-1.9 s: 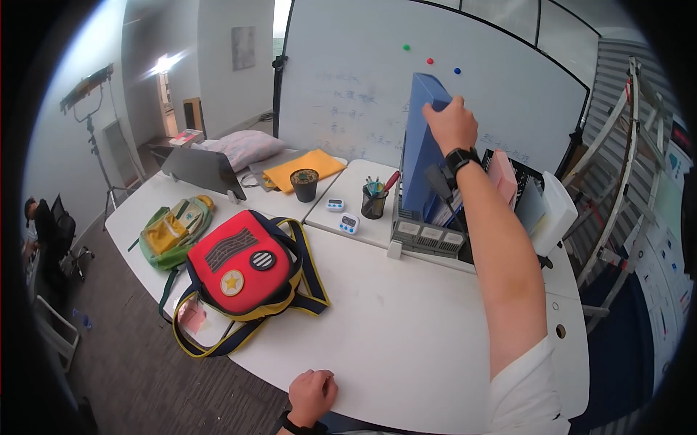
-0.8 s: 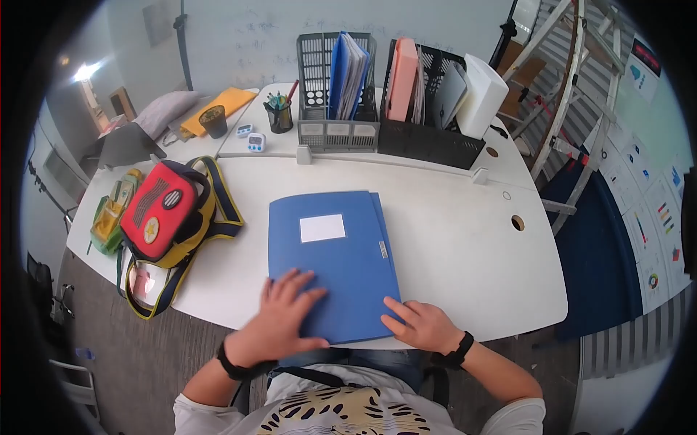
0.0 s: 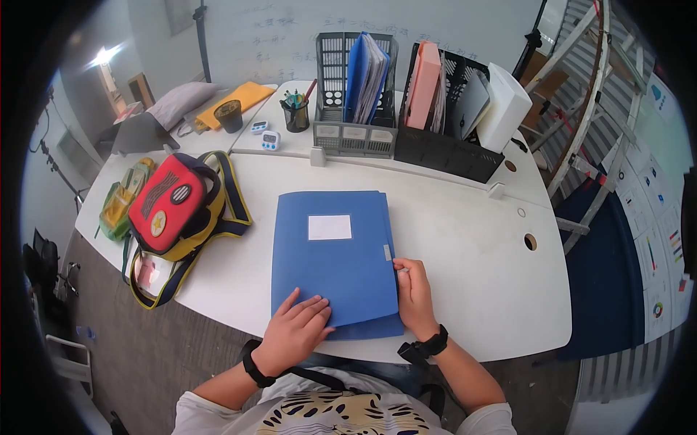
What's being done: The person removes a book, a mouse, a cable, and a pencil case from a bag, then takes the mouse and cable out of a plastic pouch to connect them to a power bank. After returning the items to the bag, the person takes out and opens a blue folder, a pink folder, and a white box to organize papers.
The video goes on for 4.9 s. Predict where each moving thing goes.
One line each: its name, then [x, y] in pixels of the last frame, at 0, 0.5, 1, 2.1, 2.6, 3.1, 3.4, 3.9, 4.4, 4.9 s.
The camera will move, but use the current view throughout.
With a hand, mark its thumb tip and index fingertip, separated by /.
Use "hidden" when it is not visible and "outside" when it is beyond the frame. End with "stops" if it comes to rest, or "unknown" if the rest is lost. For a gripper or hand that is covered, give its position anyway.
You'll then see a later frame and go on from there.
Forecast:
dark blue file box: [334, 261] [344, 264] [313, 253] [351, 267] [372, 256] [358, 261] [353, 255] [359, 257] [340, 258] [340, 243]
document with yellow spine: hidden hidden [337, 257] [356, 311] [334, 264] [319, 254] [318, 254] [318, 251] [435, 254] [501, 273]
left hand: [329, 332]/[328, 310] [317, 318]/[315, 314] [227, 276]/[235, 265] [296, 216]/[290, 217] [369, 376]/[385, 342] [405, 359]/[420, 326] [402, 364]/[405, 336] [399, 368]/[412, 332] [401, 354]/[406, 323] [375, 330]/[378, 306]
right hand: [398, 275]/[396, 260] [391, 300]/[404, 266] [388, 303]/[390, 286] [420, 195]/[417, 201] [477, 288]/[474, 293] [510, 273]/[531, 246] [345, 247]/[355, 240] [333, 250]/[337, 248] [476, 250]/[470, 239] [531, 271]/[536, 265]

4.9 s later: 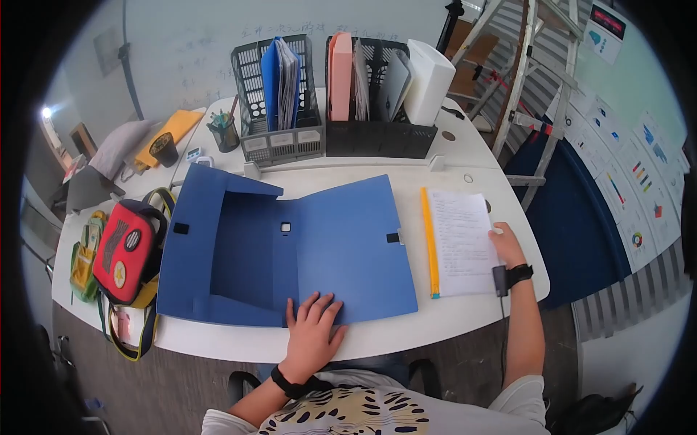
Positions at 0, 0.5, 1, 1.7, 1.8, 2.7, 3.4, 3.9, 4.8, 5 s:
dark blue file box: [285, 252] [289, 257] [284, 259] [283, 254] [282, 252] [272, 253] [243, 260] [247, 257] [294, 250] [273, 256]
document with yellow spine: [460, 243] [459, 238] [459, 238] [454, 239] [458, 238] [365, 160] [295, 244] [256, 259] [276, 263] [276, 263]
left hand: [342, 329]/[338, 305] [338, 326]/[327, 304] [327, 331]/[330, 305] [324, 338]/[328, 313] [324, 338]/[327, 312] [320, 337]/[325, 312] [314, 342]/[310, 335] [199, 294]/[179, 275] [249, 302]/[223, 284] [259, 307]/[239, 286]
right hand: [490, 234]/[494, 226] [405, 237]/[405, 219] [418, 243]/[424, 219] [481, 256]/[483, 252] [486, 252]/[487, 249] [447, 168]/[444, 144] [336, 232]/[337, 230] [301, 265]/[310, 251] [394, 258]/[380, 222] [298, 295]/[284, 258]

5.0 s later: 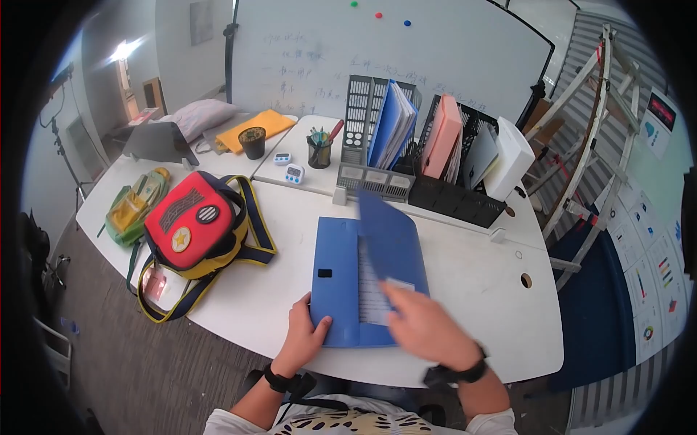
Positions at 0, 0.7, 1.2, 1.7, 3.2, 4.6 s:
dark blue file box: [365, 279] [370, 280] [365, 276] [340, 241] [372, 75] [357, 117]
left hand: [326, 319]/[311, 295] [322, 318]/[311, 299] [330, 312]/[316, 292] [340, 326]/[298, 293] [285, 324]/[285, 319] [281, 321]/[282, 319]
right hand: [390, 318]/[385, 285] [432, 283]/[446, 266] [405, 297]/[413, 286] [361, 319]/[385, 269] [358, 96]/[378, 92] [374, 127]/[398, 122]

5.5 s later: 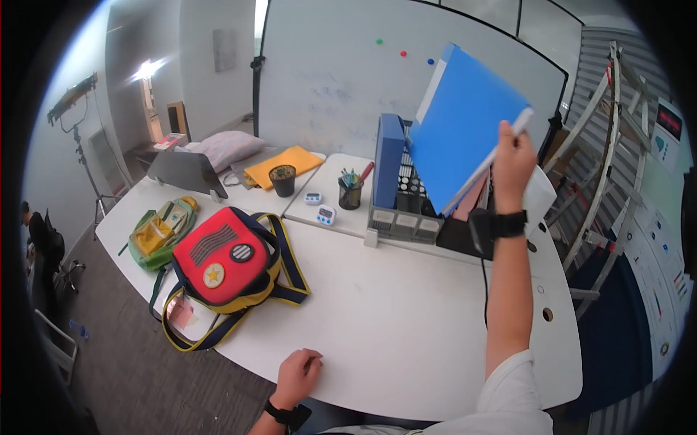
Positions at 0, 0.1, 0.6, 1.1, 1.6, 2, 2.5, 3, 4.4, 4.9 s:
bright blue clip folder: [466, 128] [477, 167] [421, 339] [390, 327] [390, 325] [401, 327] [404, 333] [406, 334] [392, 334] [394, 334]
stack of printed forms: [492, 159] [514, 196] [467, 292] [432, 343] [435, 343] [443, 341] [442, 345] [443, 345] [448, 344] [450, 347]
left hand: [317, 360]/[318, 358] [319, 360]/[317, 350] [386, 400]/[381, 348] [342, 358]/[331, 345] [331, 334]/[332, 298] [359, 330]/[358, 302] [397, 353]/[418, 323] [418, 337]/[413, 321] [409, 312]/[409, 306] [408, 315]/[420, 306]
right hand: [505, 121]/[502, 131] [535, 148]/[520, 155] [471, 295]/[453, 297] [481, 304]/[466, 310] [481, 310]/[480, 311] [484, 307]/[483, 300] [480, 309]/[480, 304] [479, 309]/[479, 310] [483, 320]/[489, 325] [483, 323]/[489, 320]

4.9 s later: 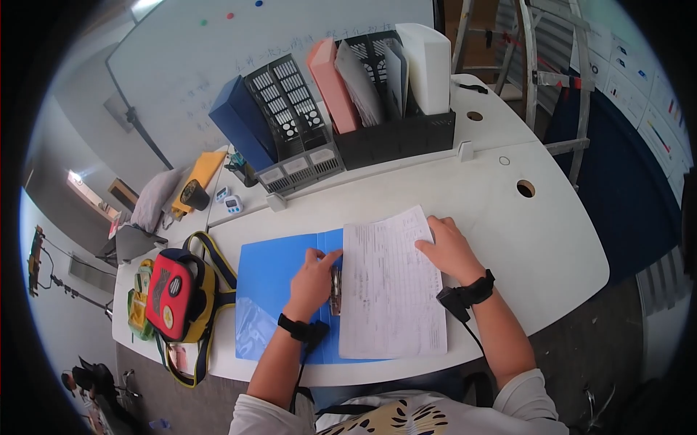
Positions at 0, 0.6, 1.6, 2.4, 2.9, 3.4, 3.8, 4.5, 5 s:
stack of printed forms: [392, 286] [391, 290] [403, 253] [405, 246] [486, 255] [493, 251] [485, 256] [489, 259] [392, 278]
left hand: [327, 268]/[338, 252] [327, 271]/[340, 253] [335, 250]/[317, 228] [371, 273]/[363, 255] [371, 379]/[372, 380] [335, 426]/[357, 401] [320, 316]/[316, 309] [323, 281]/[314, 261] [325, 271]/[321, 252]
right hand: [422, 242]/[432, 233] [412, 239]/[418, 222] [451, 202]/[447, 181] [434, 248]/[439, 230] [508, 237]/[512, 233] [528, 242]/[534, 242] [500, 263]/[519, 237] [512, 250]/[513, 240] [421, 268]/[425, 244]

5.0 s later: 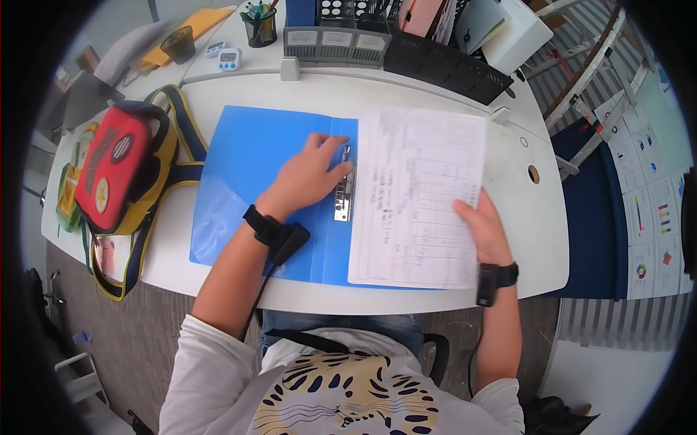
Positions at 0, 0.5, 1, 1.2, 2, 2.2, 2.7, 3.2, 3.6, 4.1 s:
stack of printed forms: [419, 199] [410, 201] [413, 200] [408, 201] [399, 201] [398, 202] [395, 201] stops
left hand: [345, 165]/[343, 141] [343, 165]/[343, 144] [342, 164]/[342, 144] [343, 164]/[342, 145] [340, 184]/[347, 154] [322, 225]/[341, 190] [321, 244]/[335, 209] stops
right hand: [463, 200]/[464, 178] [447, 202]/[442, 184] [446, 202]/[443, 184] [444, 203]/[440, 183] [437, 200]/[434, 182] [438, 201]/[435, 185] [433, 205]/[447, 191] [432, 209]/[446, 186] unknown

